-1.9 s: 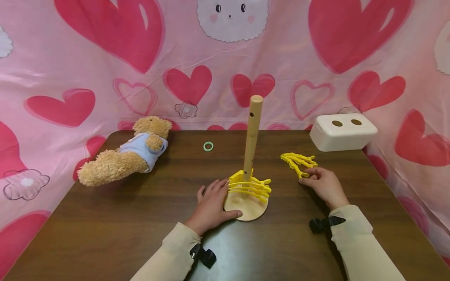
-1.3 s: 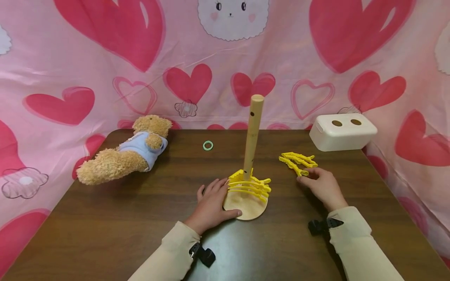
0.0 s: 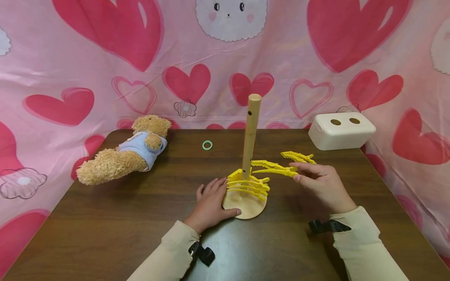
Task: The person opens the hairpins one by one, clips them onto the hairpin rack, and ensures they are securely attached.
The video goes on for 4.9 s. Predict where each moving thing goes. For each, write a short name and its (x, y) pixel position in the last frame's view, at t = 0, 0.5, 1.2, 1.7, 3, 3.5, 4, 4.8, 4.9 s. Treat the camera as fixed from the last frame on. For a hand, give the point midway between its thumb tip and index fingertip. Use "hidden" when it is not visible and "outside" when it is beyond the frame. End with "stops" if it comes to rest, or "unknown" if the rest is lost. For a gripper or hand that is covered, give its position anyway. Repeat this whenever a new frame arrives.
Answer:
yellow hair clip: (274, 168) (268, 173) (260, 174) (251, 176) stops
right hand: (293, 171) (285, 177) (277, 178) (269, 180) (277, 173) (286, 168) (295, 165) (312, 165) (313, 165)

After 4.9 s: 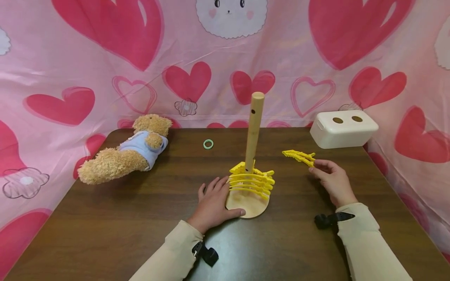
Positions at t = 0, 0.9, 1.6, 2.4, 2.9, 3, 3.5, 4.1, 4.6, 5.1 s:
yellow hair clip: (300, 158) (298, 163) (295, 164) (297, 162) (293, 154) (291, 153) (278, 161) (269, 167) (263, 168) (255, 169)
right hand: (315, 164) (317, 165) (312, 167) (311, 169) (309, 162) (308, 161) (297, 168) (287, 174) (281, 174) (272, 175)

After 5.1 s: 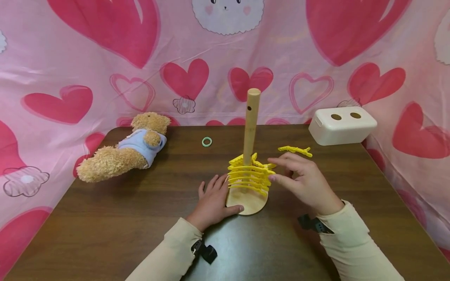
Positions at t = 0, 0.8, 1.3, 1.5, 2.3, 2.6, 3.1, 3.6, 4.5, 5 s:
right hand: (269, 172) (268, 171) (274, 171) (277, 167) (294, 152) (298, 152) (307, 152) (318, 152) (310, 153) (308, 150)

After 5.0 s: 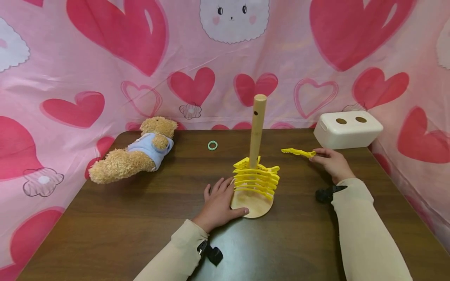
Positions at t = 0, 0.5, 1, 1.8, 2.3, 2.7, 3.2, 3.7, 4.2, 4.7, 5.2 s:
yellow hair clip: (298, 152) (296, 155) (296, 154) (293, 148) (288, 154) (279, 160) (268, 161) (263, 161) (256, 163) stops
right hand: (313, 153) (311, 157) (311, 158) (311, 155) (307, 159) (299, 165) (288, 166) (284, 166) (273, 167) stops

